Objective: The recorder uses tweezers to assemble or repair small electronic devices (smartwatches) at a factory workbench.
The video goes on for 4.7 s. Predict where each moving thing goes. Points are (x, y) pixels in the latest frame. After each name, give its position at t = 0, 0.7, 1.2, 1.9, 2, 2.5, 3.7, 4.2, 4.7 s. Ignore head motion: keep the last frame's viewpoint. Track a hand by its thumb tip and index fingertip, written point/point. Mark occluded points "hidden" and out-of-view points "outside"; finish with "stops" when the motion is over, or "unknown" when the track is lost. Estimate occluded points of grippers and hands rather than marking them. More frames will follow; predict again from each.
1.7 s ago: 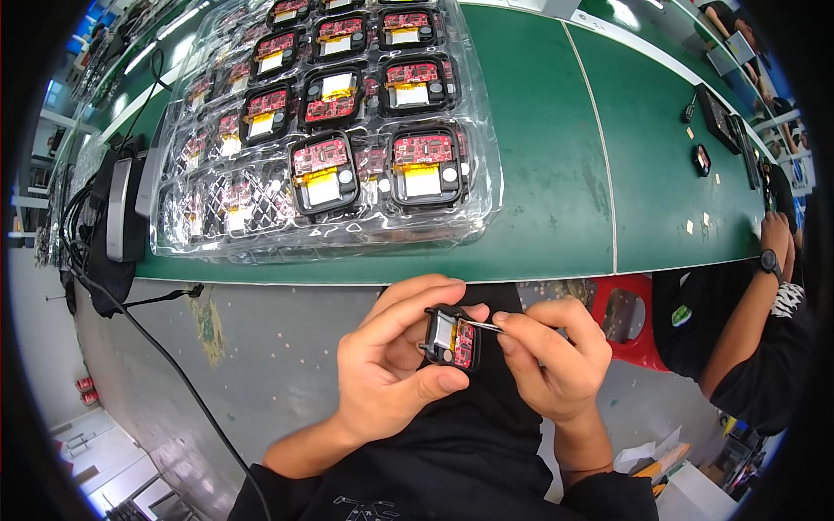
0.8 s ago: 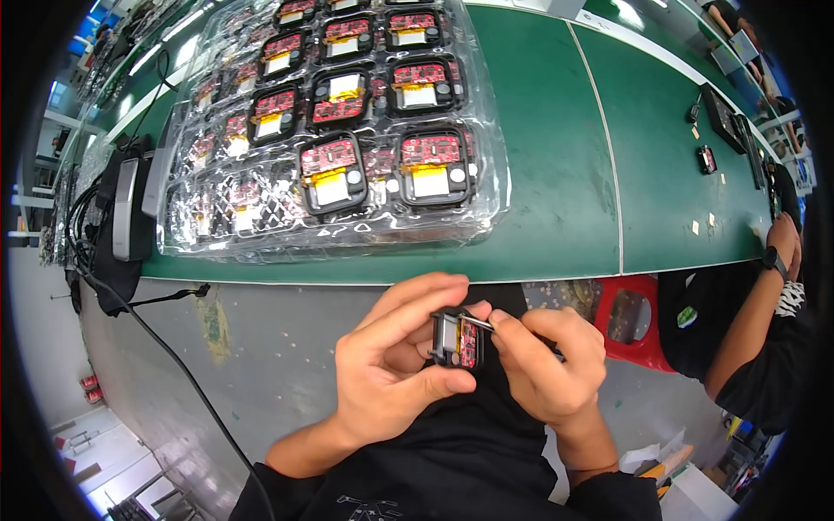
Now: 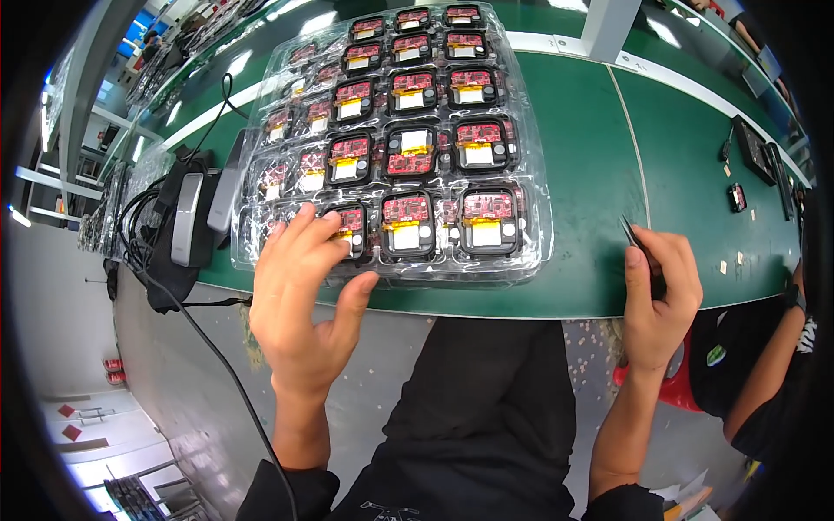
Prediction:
metal tweezers: (633, 238) (624, 238) (631, 241) (722, 234) (708, 254) (585, 364) (537, 348) (535, 345) (530, 343)
open smartwatch with red circuit board: (738, 198) (738, 198) (738, 198) (711, 215) (657, 259) (554, 373) (513, 363) (508, 356) (508, 357)
left hand: (378, 270)/(351, 245) (335, 273)/(343, 248) (342, 275)/(355, 238) (495, 394)/(509, 392) (549, 395)/(557, 378) (551, 386)/(566, 344) (516, 410)/(504, 308) (510, 397)/(501, 305) (514, 395)/(504, 306)
right hand: (632, 247)/(639, 230) (623, 251)/(630, 233) (634, 254)/(640, 237) (699, 227)/(710, 214) (641, 289)/(662, 257) (512, 405)/(549, 364) (546, 356)/(557, 346) (550, 353)/(558, 345) (541, 355)/(549, 344)

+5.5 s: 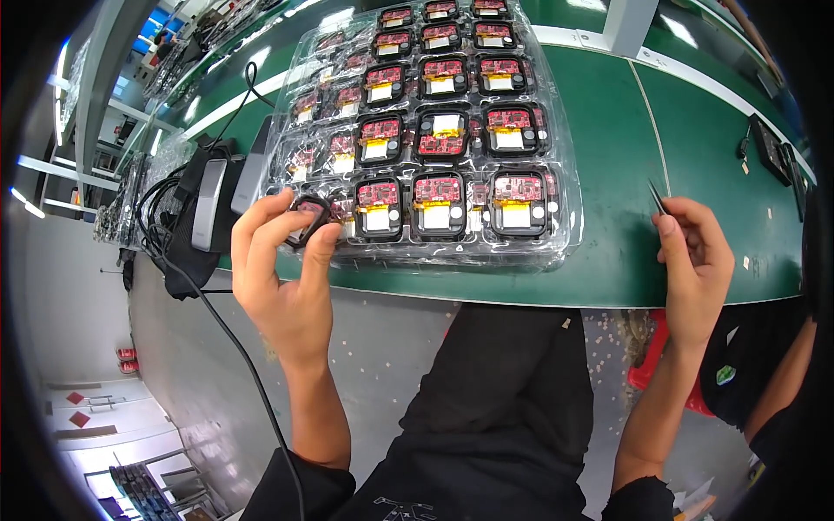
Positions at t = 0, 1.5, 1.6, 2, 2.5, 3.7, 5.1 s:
metal tweezers: (659, 202) (662, 245) (665, 246) (762, 241) (677, 365) (596, 345) (584, 351)
open smartwatch with red circuit board: (306, 220) (322, 213) stops
open smartwatch with red circuit board: hidden (762, 219) (762, 219) (763, 225) (663, 298) (593, 342) (571, 355)
left hand: (335, 223)/(305, 213) (338, 254)/(321, 212) (330, 254)/(311, 213) (315, 315)/(303, 277) (578, 374)/(582, 291) (583, 414)/(578, 309) (574, 407)/(576, 323)
right hand: (662, 218)/(663, 203) (669, 249)/(674, 235) (670, 250)/(678, 239) (754, 229)/(765, 223) (636, 346)/(686, 284) (593, 351)/(603, 336) (584, 356)/(598, 344)

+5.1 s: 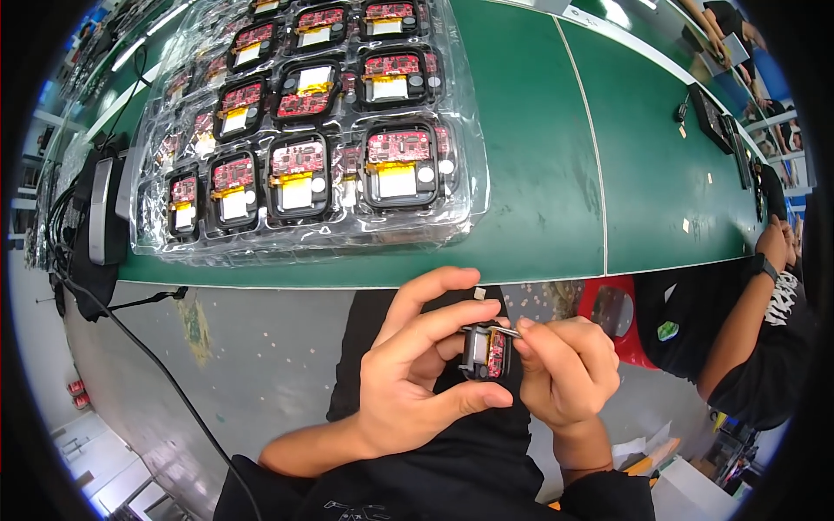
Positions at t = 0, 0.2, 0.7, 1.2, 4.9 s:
metal tweezers: (507, 331) (505, 332) (540, 298) (604, 185) (598, 177)
open smartwatch with red circuit board: (486, 352) (480, 352) (406, 392) hidden hidden
left hand: (504, 396)/(492, 303) (503, 395)/(489, 303) (452, 436)/(409, 323) unknown
right hand: (509, 335)/(522, 322) (509, 334)/(522, 321) (540, 306)/(559, 286) (614, 188)/(609, 188) (605, 190)/(608, 181)

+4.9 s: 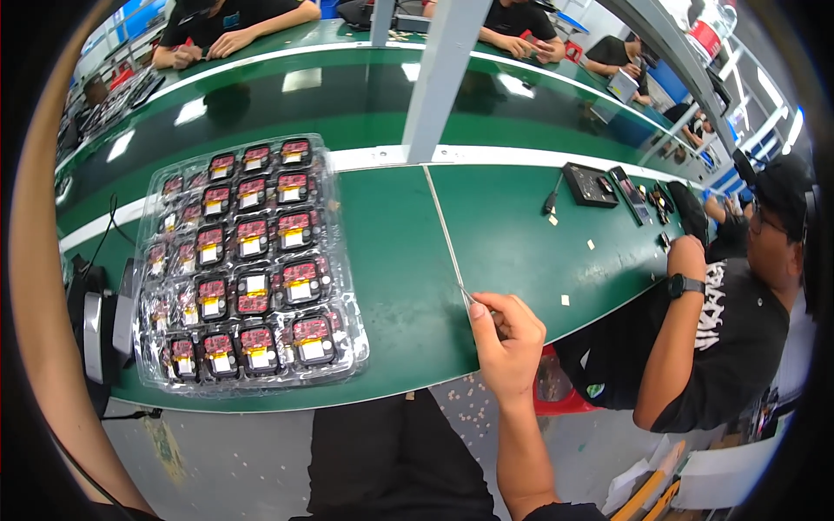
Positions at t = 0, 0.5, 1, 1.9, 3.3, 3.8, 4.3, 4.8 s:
metal tweezers: (468, 298) (474, 297) (473, 298) hidden (400, 418) (384, 426) (470, 287) (471, 292)
open smartwatch with red circuit board: hidden hidden (575, 250) (400, 424) (366, 434) (337, 447) (145, 374) (157, 358)
right hand: (474, 306)/(477, 298) (478, 305)/(480, 298) (484, 301)/(481, 296) (420, 448)/(444, 407) (414, 420)/(409, 408) (403, 419)/(396, 406) (478, 298)/(473, 289) (476, 302)/(473, 291)

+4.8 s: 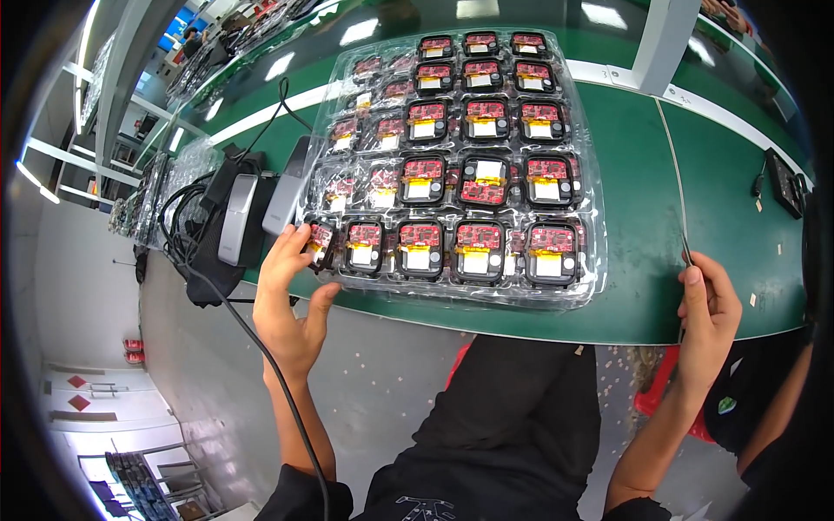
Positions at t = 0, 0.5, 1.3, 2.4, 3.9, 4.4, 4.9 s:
left hand: (334, 279)/(317, 251) (304, 288)/(315, 256) (297, 268)/(312, 245) (310, 254)/(315, 242) (306, 257)/(311, 251) (309, 258)/(318, 254) (301, 274)/(312, 253)

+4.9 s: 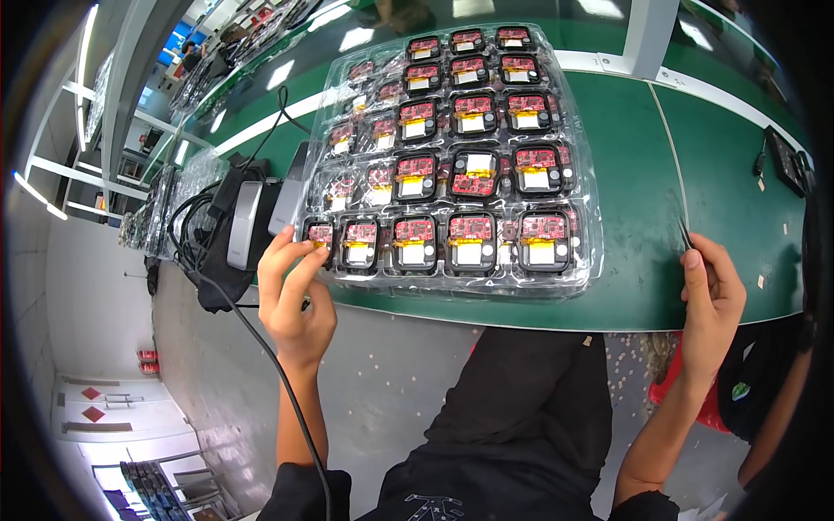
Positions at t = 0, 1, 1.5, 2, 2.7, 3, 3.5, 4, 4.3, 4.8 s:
metal tweezers: (687, 237) (784, 240) (727, 292) (587, 365) (585, 361) (582, 360) (648, 338) (702, 255) stops
open smartwatch with red circuit board: hidden (783, 233) (600, 364) (561, 369) (567, 373) (566, 371) (487, 383) (366, 187) (370, 180) (380, 176)
left hand: (309, 274)/(318, 252) (505, 440)/(510, 395) (578, 396)/(576, 319) (548, 410)/(550, 330) (557, 403)/(558, 333) (558, 404)/(560, 333) (470, 439)/(462, 333) (370, 208)/(358, 189) (388, 216)/(372, 191) (386, 213)/(368, 178)
right hand: (689, 251)/(687, 239) (774, 228)/(787, 234) (592, 397)/(636, 358) (588, 377)/(596, 353) (590, 369)/(601, 356) (586, 369)/(598, 355) (645, 340)/(654, 327) (708, 260)/(702, 248) (704, 262)/(699, 250) (701, 260)/(695, 248)

